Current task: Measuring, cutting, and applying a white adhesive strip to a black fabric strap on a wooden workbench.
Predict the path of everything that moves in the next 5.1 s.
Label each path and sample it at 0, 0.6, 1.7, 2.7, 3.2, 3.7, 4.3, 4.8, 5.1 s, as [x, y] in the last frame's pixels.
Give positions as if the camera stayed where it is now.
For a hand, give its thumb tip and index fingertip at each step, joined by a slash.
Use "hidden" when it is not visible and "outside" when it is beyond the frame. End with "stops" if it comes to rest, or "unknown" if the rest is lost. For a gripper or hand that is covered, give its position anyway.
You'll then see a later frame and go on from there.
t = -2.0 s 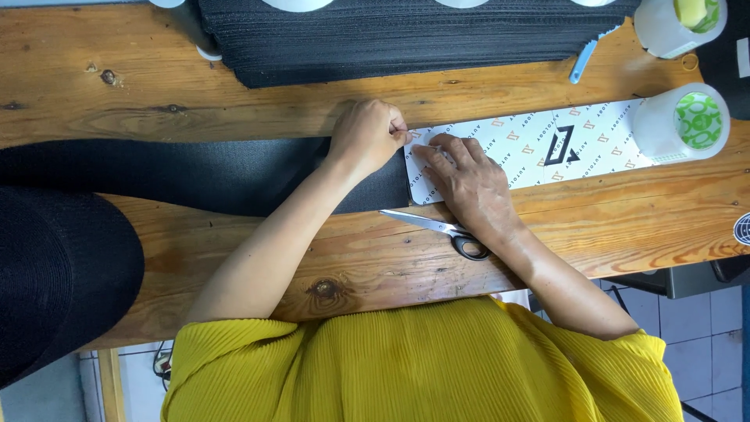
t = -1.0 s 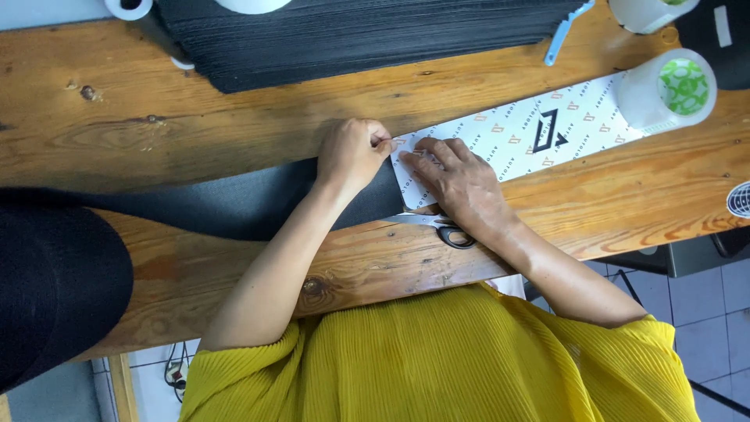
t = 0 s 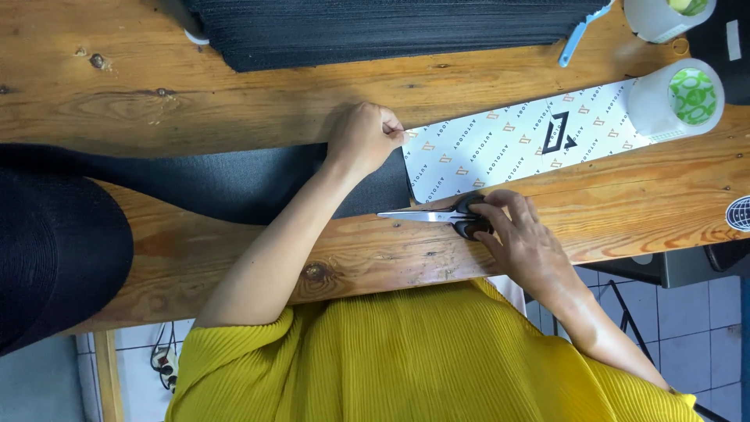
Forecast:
black-handled scissors: [448, 217] [478, 243] [453, 247] [437, 249] [423, 208] [420, 204] [422, 206] stops
right hand: [478, 238]/[475, 211] [499, 268]/[491, 264] [468, 270]/[452, 300] [453, 265]/[439, 294] [438, 226]/[418, 251] [435, 217]/[420, 246] [436, 222]/[422, 253] [432, 233]/[426, 264] [429, 221]/[421, 257]

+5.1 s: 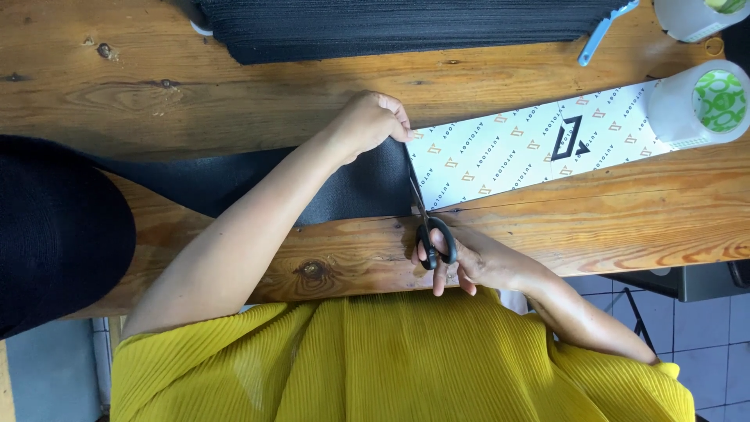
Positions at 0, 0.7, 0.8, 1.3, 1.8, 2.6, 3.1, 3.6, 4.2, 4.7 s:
left hand: [412, 144]/[409, 136] [413, 135]/[414, 133] [412, 136]/[415, 135] [412, 137]/[414, 138] [409, 139]/[411, 138] [415, 138]/[410, 138] [415, 133]/[412, 139] [384, 144]/[389, 155] [396, 158]/[393, 149] [397, 159]/[391, 148]

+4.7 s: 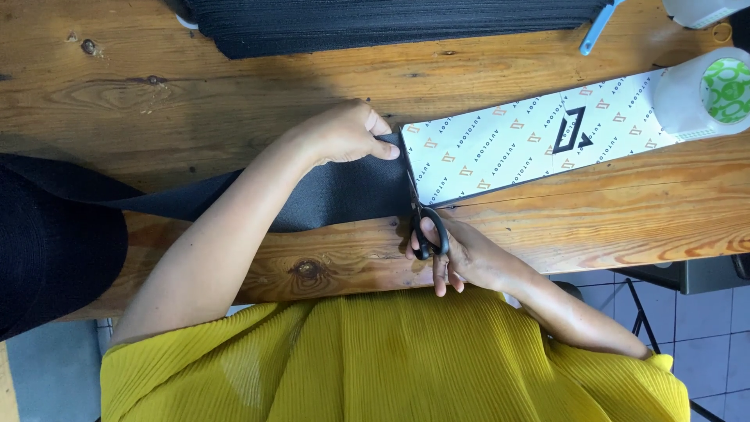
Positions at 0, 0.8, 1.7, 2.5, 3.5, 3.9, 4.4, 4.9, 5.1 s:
left hand: [393, 155]/[387, 143] [399, 157]/[414, 132] [398, 156]/[410, 128] [401, 156]/[393, 144] [395, 150]/[389, 135] [391, 150]/[387, 149] [389, 150]/[385, 155] stops

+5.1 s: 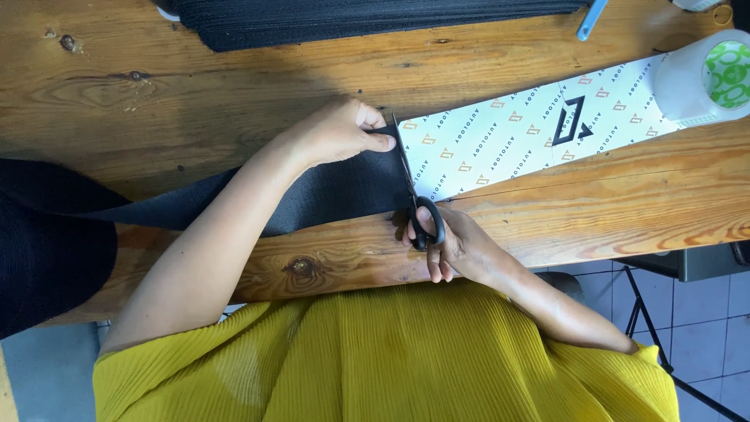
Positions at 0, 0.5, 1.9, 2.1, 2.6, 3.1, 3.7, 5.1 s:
black-handled scissors: [414, 192] [412, 190] [413, 189] [412, 190] [412, 189] [412, 189] [411, 186] [425, 221]
right hand: [419, 209]/[413, 240] [412, 206]/[409, 239] [416, 205]/[410, 235] [416, 206]/[412, 236] [419, 205]/[407, 235] [420, 212]/[410, 236] [419, 209]/[410, 235] [427, 251]/[433, 272]

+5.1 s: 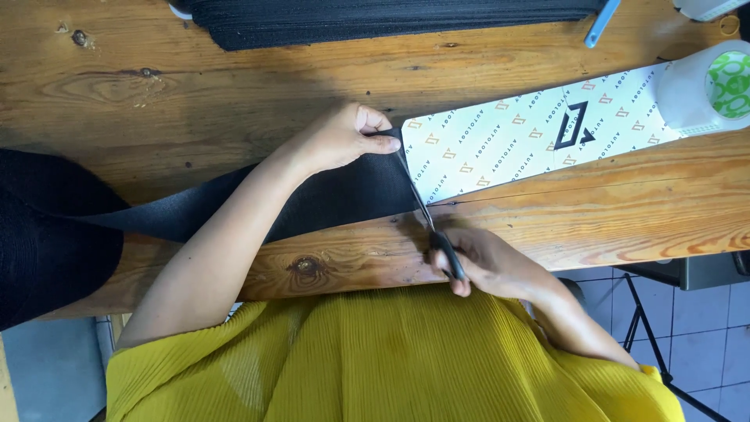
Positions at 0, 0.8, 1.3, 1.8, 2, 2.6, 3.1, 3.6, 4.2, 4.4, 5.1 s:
black-handled scissors: [430, 224] [499, 85] [463, 105] [460, 108] [455, 109] [457, 109] [450, 119] [443, 128] [439, 142] [438, 144] [432, 146]
long black fabric strap: [214, 199] [235, 207] [243, 207] [245, 206] [245, 205] [237, 207] [236, 203] stops
white printed strip with logo: [548, 131] [554, 130] [549, 120] [545, 121] [543, 121] [545, 123] [546, 121] stops
left hand: [398, 147]/[397, 148] [390, 148]/[391, 142] [393, 144]/[387, 134] [392, 142]/[387, 136] [391, 141]/[386, 134] [388, 143]/[385, 148] [388, 143]/[386, 152] [388, 141]/[389, 151] [390, 137]/[391, 143] stops
right hand: [432, 254]/[437, 274] [468, 126]/[467, 123] [448, 145]/[454, 135] [447, 148]/[452, 139] [444, 151]/[449, 140] [445, 147]/[450, 138] [439, 152]/[447, 138] [442, 155]/[452, 134] [430, 164]/[443, 140] [431, 169]/[444, 146] [430, 170]/[441, 147]

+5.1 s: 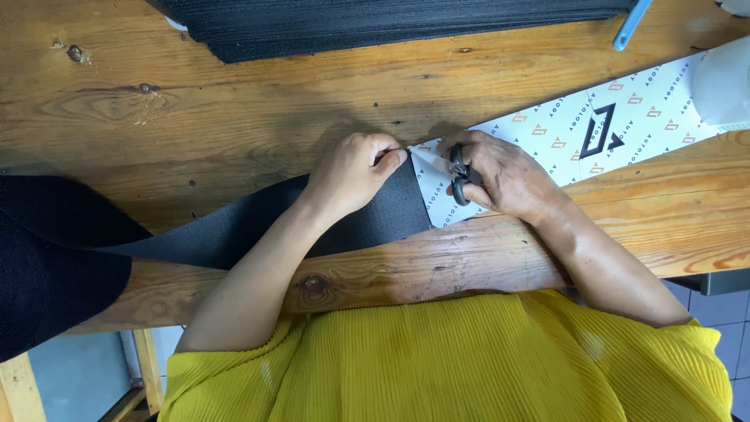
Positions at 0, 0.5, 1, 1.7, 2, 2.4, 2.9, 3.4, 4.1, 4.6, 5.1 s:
black-handled scissors: [446, 168] [434, 166] [430, 165] [436, 165] [431, 166] [432, 164] [486, 234] [470, 268] [447, 229] [436, 217] [429, 203]
right hand: [444, 194]/[456, 167] [439, 196]/[452, 163] [437, 193]/[451, 162] [439, 194]/[451, 163] [436, 196]/[447, 163] [443, 191]/[453, 162] [499, 278]/[482, 293] [488, 305]/[473, 323] [460, 247]/[445, 285] [449, 237]/[438, 270] [442, 223]/[429, 259]

